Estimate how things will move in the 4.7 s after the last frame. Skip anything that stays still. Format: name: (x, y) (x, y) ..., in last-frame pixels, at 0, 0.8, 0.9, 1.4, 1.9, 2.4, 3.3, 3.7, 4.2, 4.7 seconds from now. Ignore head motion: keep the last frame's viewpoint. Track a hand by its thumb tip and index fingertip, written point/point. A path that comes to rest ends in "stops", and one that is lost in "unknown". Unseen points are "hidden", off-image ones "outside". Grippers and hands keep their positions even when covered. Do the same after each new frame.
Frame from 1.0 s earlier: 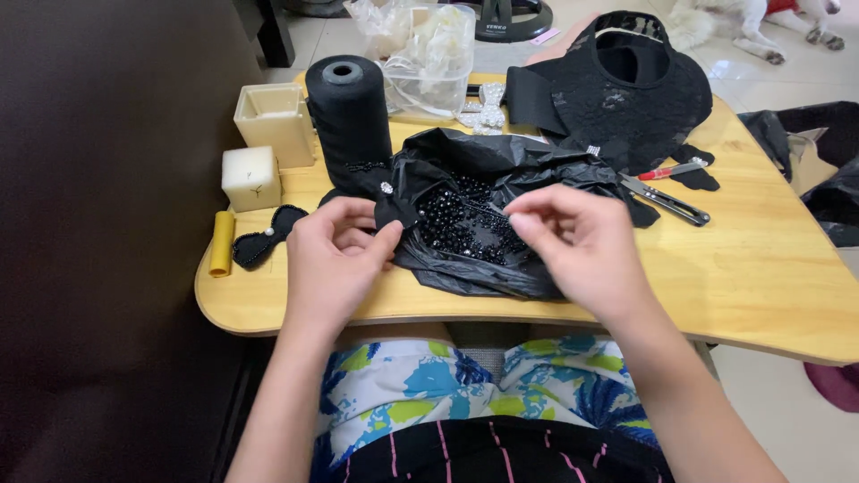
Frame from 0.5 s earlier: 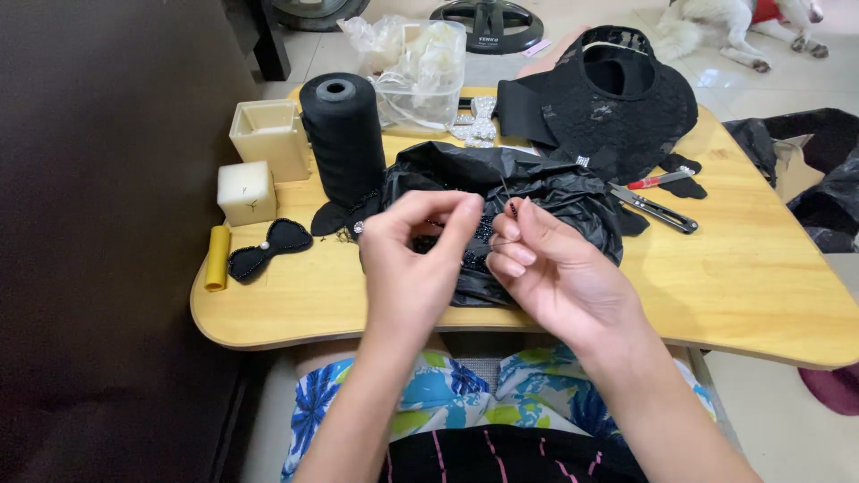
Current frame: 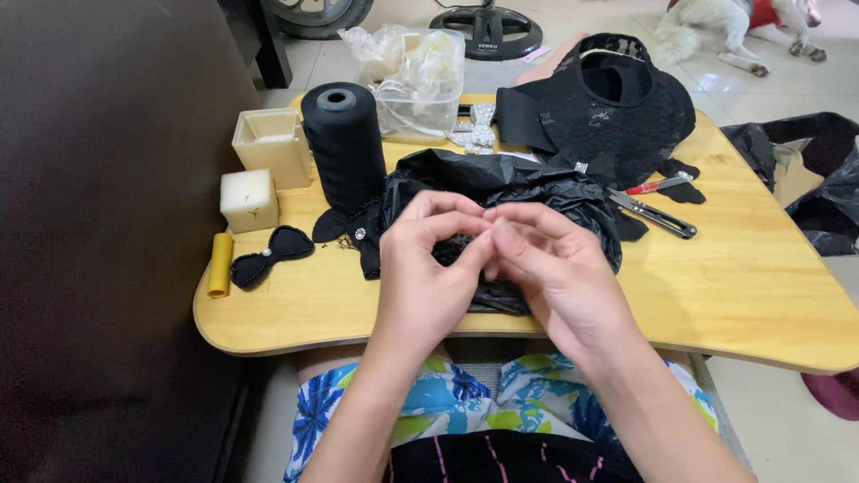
black beaded bow with rhinestone center: (360, 233) (360, 233) (360, 233) (360, 233) (360, 233) (404, 221) (469, 203) (481, 201) stops
sewing needle with black thread: hidden hidden hidden hidden (525, 279) hidden hidden (554, 283) stops
left hand: (490, 232)/(495, 229) (403, 183)/(418, 193) (423, 187)/(439, 192) (476, 212)/(495, 203) (488, 195)/(485, 183) (454, 167)/(473, 225) (457, 232)/(457, 229) (472, 232)/(473, 228) (469, 222)/(486, 247) (502, 251)/(463, 270)
right hand: (497, 225)/(490, 212) (607, 159)/(603, 165) (608, 149)/(603, 157) (518, 186)/(503, 195) (499, 228)/(494, 235) (518, 193)/(527, 197) (499, 238)/(511, 250) (492, 239)/(516, 232) (498, 243)/(511, 239) (504, 241)/(516, 235)

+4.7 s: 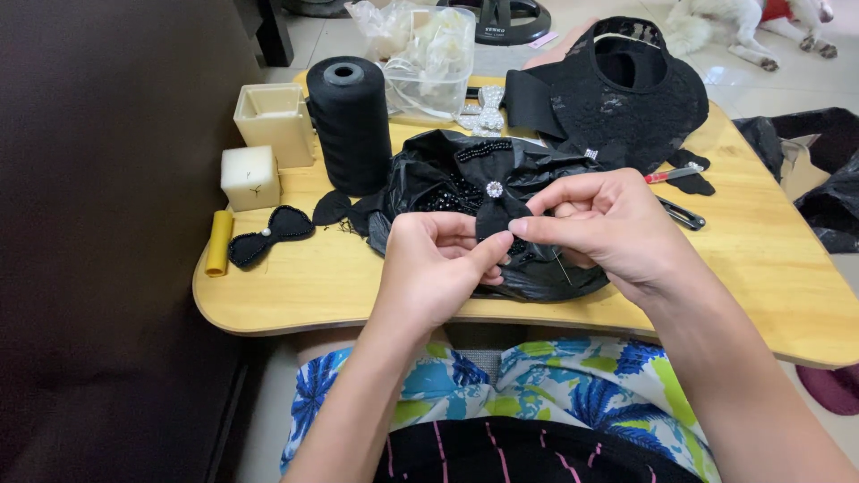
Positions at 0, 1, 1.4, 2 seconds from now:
black beaded bow with rhinestone center: (494, 190) (403, 177) (394, 186) (430, 167)
left hand: (510, 237)/(471, 254) (419, 222)/(405, 230) (409, 227)/(390, 238) (454, 209)/(453, 211)
right hand: (514, 226)/(525, 220) (553, 197)/(555, 208) (600, 167)/(598, 159) (517, 191)/(522, 201)

